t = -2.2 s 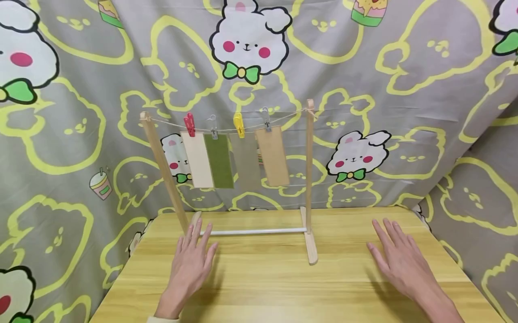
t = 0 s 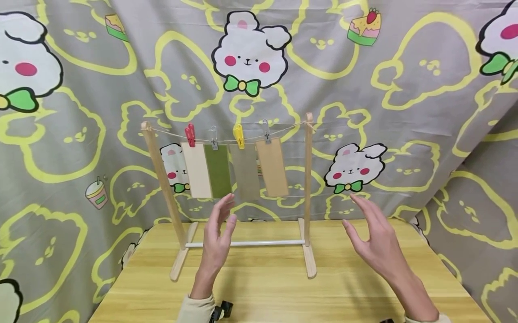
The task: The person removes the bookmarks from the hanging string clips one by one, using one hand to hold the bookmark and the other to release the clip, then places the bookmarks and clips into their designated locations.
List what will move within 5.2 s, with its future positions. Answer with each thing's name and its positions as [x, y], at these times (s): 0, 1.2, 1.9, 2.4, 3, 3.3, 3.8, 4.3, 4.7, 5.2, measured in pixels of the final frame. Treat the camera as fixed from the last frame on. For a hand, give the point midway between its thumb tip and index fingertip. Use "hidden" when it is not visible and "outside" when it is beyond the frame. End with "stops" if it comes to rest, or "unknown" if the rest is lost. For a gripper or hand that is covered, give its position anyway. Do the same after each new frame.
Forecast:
left hand: [232, 206] [252, 193] [260, 188] [261, 187] [268, 191] [268, 194] [267, 196] [262, 197] [258, 196] [258, 197]
right hand: [349, 210] [314, 176] [296, 160] [287, 143] [275, 131] [273, 127] [274, 123] [267, 122] stops

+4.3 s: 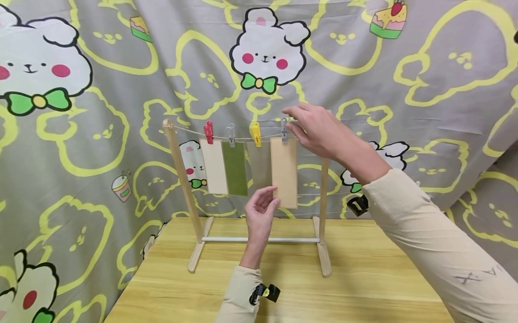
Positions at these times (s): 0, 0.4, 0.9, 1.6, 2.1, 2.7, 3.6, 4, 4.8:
tan bookmark: [284, 173] [282, 172] [281, 172] [283, 173] [280, 175] [278, 176] stops
gray clothespin: [285, 131] [285, 131] [284, 131] [285, 126] [285, 118] [291, 114] [311, 125] [322, 132] [342, 144]
left hand: [278, 195] [274, 194] [274, 195] [275, 195] [274, 198] [271, 200] [270, 203] [268, 205] [264, 204]
right hand: [285, 120] [283, 118] [282, 121] [285, 114] [285, 106] [290, 103] [313, 115] [328, 122] [352, 137]

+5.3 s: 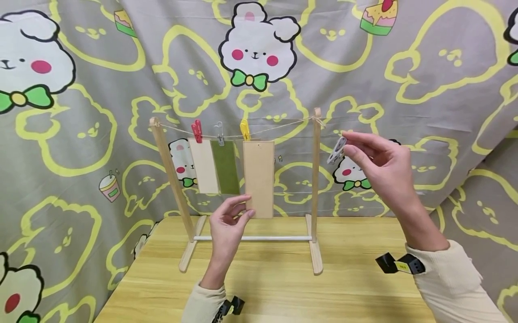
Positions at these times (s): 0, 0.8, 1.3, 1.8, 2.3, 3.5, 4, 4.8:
tan bookmark: [259, 179] [258, 190] [260, 197] [261, 202] [268, 211] [281, 221] [282, 225] [284, 231]
gray clothespin: [337, 151] [342, 166] [347, 176] [347, 188] [354, 204] [364, 213] [365, 214] [359, 218]
left hand: [251, 206] [252, 216] [253, 223] [255, 230] [263, 236] [274, 244] [276, 246] [278, 252]
right hand: [347, 145] [354, 161] [359, 174] [360, 186] [368, 202] [377, 212] [376, 212] [370, 216]

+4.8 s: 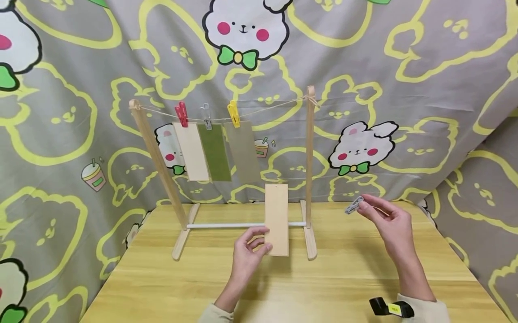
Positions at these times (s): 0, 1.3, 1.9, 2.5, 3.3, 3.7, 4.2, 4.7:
tan bookmark: [277, 220] [280, 240] [286, 250] [290, 255] [293, 260] [292, 259] [291, 259] [294, 263]
gray clothespin: [354, 205] [346, 219] [345, 226] [345, 231] [336, 241] stops
left hand: [271, 241] [275, 259] [280, 268] [284, 273] [288, 276] [287, 275] [285, 274] [279, 271]
right hand: [365, 203] [352, 214] [350, 219] [348, 224] [338, 235] stops

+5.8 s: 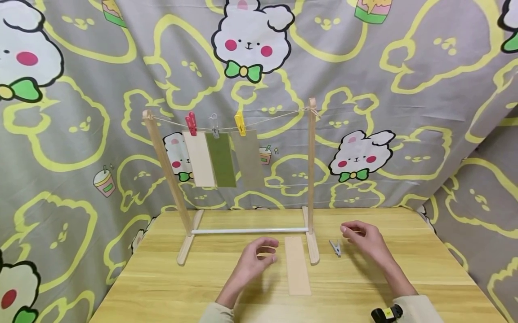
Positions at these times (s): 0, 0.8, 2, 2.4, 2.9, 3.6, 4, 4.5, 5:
left hand: [279, 253] [272, 234] [250, 209] [244, 201] [243, 193] [244, 187] [244, 187] [241, 190] [239, 192]
right hand: [345, 228] [342, 217] [324, 201] [317, 194] [308, 188] [295, 180] [288, 173] [279, 159] [265, 142]

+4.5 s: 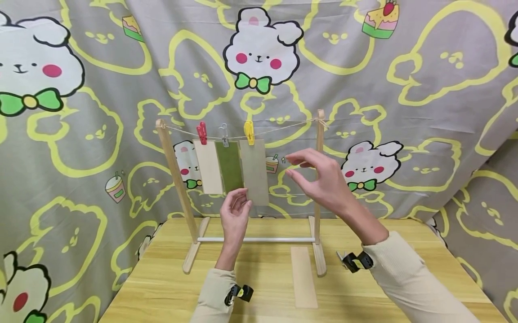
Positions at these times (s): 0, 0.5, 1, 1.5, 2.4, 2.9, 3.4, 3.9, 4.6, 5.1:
gray-khaki bookmark: [255, 172] [254, 174] [253, 174] [254, 175] [253, 175] [252, 175] [251, 176] [251, 175] [248, 177] [246, 178]
yellow clothespin: [249, 133] [249, 133] [249, 133] [249, 133] [249, 135] [249, 136] [249, 136] [250, 132] [253, 119] [251, 121]
left hand: [249, 198] [247, 200] [247, 200] [247, 201] [246, 201] [245, 201] [244, 201] [244, 200] [242, 203] [239, 205]
right hand: [288, 167] [275, 150] [265, 131] [254, 121] [247, 121] [245, 126] [246, 127] [247, 122] [251, 108] [248, 112]

